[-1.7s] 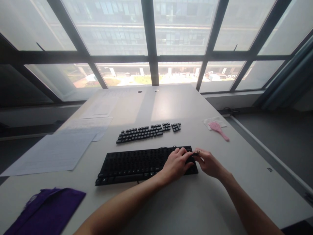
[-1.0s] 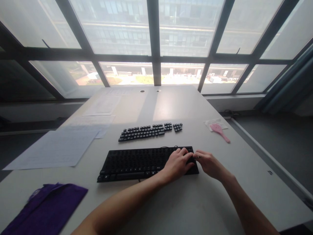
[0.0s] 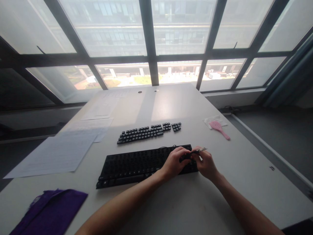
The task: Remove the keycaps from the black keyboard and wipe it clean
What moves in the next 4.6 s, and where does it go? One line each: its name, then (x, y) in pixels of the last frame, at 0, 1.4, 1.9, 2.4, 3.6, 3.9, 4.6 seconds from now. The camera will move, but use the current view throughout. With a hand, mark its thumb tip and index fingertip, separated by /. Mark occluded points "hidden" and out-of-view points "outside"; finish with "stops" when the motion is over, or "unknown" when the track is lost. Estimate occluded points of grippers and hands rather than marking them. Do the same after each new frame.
wire keycap puller with black handle: (197, 152) (195, 151) (205, 144) (208, 143) (207, 143) (208, 143) (181, 157)
black keycap: (188, 155) (187, 153) (174, 145) (180, 137) (181, 126) (180, 131) (180, 131)
left hand: (191, 161)/(192, 155) (186, 157)/(189, 151) (181, 145)/(182, 142) (181, 139)/(182, 139) (184, 127)/(183, 125) (164, 128)/(165, 127) (98, 177)/(104, 171)
right hand: (194, 153)/(192, 156) (192, 152)/(190, 154) (202, 145)/(202, 148) (205, 143)/(204, 147) (204, 143)/(203, 147) (204, 143)/(203, 145) (178, 158)/(178, 161)

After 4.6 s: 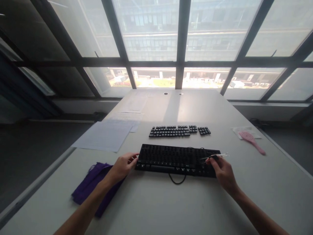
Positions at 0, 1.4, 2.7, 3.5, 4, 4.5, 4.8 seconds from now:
black keyboard: (179, 161) (188, 162) stops
wire keycap puller with black handle: (213, 157) (147, 158) (158, 148) (157, 148) (158, 146) (155, 153) (157, 151)
black keycap: (139, 166) hidden (148, 142) (152, 139) stops
left hand: (138, 158)/(141, 155) (143, 166)/(146, 165) (146, 142)/(146, 142) (151, 140)/(152, 139) (147, 142)/(150, 139) (147, 163)/(151, 161) (147, 163)/(151, 162)
right hand: (210, 158)/(209, 161) (147, 162)/(147, 166) (156, 150)/(154, 153) (154, 151)/(153, 154) (155, 149)/(155, 153) (154, 156)/(153, 160) (155, 154)/(155, 158)

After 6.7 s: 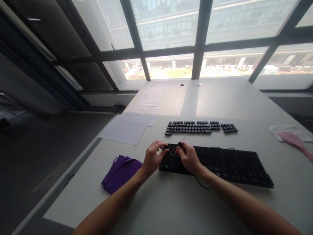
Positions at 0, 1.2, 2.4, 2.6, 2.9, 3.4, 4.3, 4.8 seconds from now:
wire keycap puller with black handle: (179, 145) (179, 144) (176, 153) (175, 156) (175, 158) (183, 148) (183, 157) (184, 157)
black keycap: (165, 148) (170, 133) stops
black keycap: hidden hidden hidden hidden hidden hidden (166, 147) (176, 134)
left hand: (168, 149)/(168, 146) (174, 135)/(174, 134) (170, 160)/(175, 161) (173, 165)/(176, 164) (174, 164)/(176, 164) (175, 165)/(176, 161) (169, 149)/(169, 145) (177, 136)/(180, 136)
right hand: (178, 147)/(178, 151) (177, 147)/(177, 152) (176, 156)/(178, 162) (176, 159)/(177, 164) (175, 160)/(173, 164) (179, 153)/(178, 157) (179, 160)/(177, 162) (179, 161)/(177, 162)

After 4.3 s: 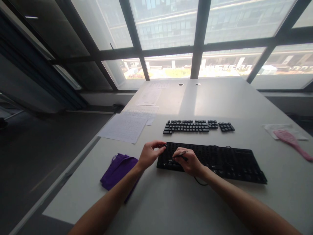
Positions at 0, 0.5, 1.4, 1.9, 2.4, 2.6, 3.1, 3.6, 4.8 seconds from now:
wire keycap puller with black handle: (180, 155) (181, 154) (183, 145) (176, 154) (182, 151) (182, 150) (182, 146) (186, 142) (190, 142)
black keycap: (164, 146) (174, 133) stops
black keycap: hidden hidden hidden hidden hidden hidden (178, 157) (178, 134) (176, 132)
left hand: (166, 147)/(167, 143) (175, 135)/(178, 135) (171, 148)/(176, 147) (173, 159)/(177, 160) (178, 162)/(179, 160) (177, 161)/(178, 157) (177, 160)/(180, 157) (179, 135)/(178, 134) (176, 152)/(180, 151)
right hand: (176, 158)/(174, 160) (176, 158)/(175, 159) (180, 147)/(181, 152) (176, 158)/(178, 163) (179, 154)/(178, 159) (179, 153)/(179, 156) (180, 149)/(181, 153) (183, 145)/(182, 150) (187, 144)/(188, 149)

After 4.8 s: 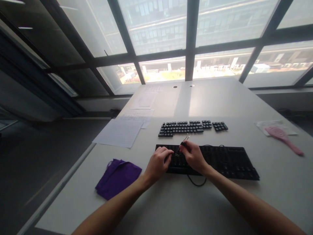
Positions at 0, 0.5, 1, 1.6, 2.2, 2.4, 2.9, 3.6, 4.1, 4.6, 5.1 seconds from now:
wire keycap puller with black handle: (183, 144) (177, 154) (177, 160) (181, 150) (183, 147) (183, 147) (188, 145) (180, 155) (184, 153) (185, 151) (185, 148)
black keycap: hidden hidden hidden (177, 161) (175, 136) stops
left hand: (170, 155)/(174, 154) (168, 157)/(172, 157) (177, 166)/(176, 165) (174, 163)/(177, 160) (176, 138)/(177, 136) (177, 137)/(176, 137) (175, 136)/(174, 135) (175, 158)/(179, 158) (182, 167)/(181, 164) (179, 163)/(180, 158) (180, 163)/(181, 161)
right hand: (180, 146)/(182, 151) (175, 157)/(177, 161) (177, 160)/(176, 165) (177, 153)/(179, 159) (180, 149)/(181, 154) (180, 150)/(181, 154) (185, 146)/(185, 151) (179, 159)/(181, 163) (182, 157)/(181, 160) (182, 154)/(183, 158) (183, 152)/(183, 156)

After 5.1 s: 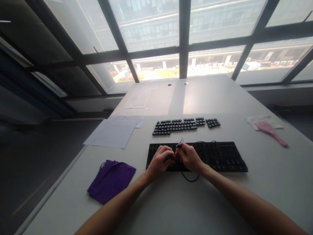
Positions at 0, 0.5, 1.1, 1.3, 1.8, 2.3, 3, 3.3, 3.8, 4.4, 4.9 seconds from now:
wire keycap puller with black handle: (179, 146) (180, 145) (180, 145) (179, 145) (184, 141) (177, 152) (183, 151) (183, 149) (188, 143) stops
black keycap: (174, 157) (172, 135) (172, 133) (171, 132) (171, 132) (171, 132) (171, 132) (171, 132) (171, 132) hidden hidden
black keycap: hidden hidden hidden hidden hidden hidden hidden hidden (177, 147) (175, 133) (173, 132)
left hand: (174, 161)/(175, 158) (174, 136)/(173, 134) (174, 134)/(173, 133) (173, 134)/(172, 133) (171, 144)/(173, 145) (171, 158)/(175, 158) (178, 161)/(179, 158) (177, 162)/(177, 155) (176, 147)/(177, 146) (177, 135)/(176, 136) (175, 131)/(174, 132)
right hand: (177, 150)/(177, 153) (177, 148)/(178, 151) (177, 148)/(177, 153) (177, 148)/(178, 152) (181, 144)/(183, 149) (177, 156)/(179, 160) (181, 153)/(180, 157) (180, 153)/(181, 157) (184, 145)/(185, 151) stops

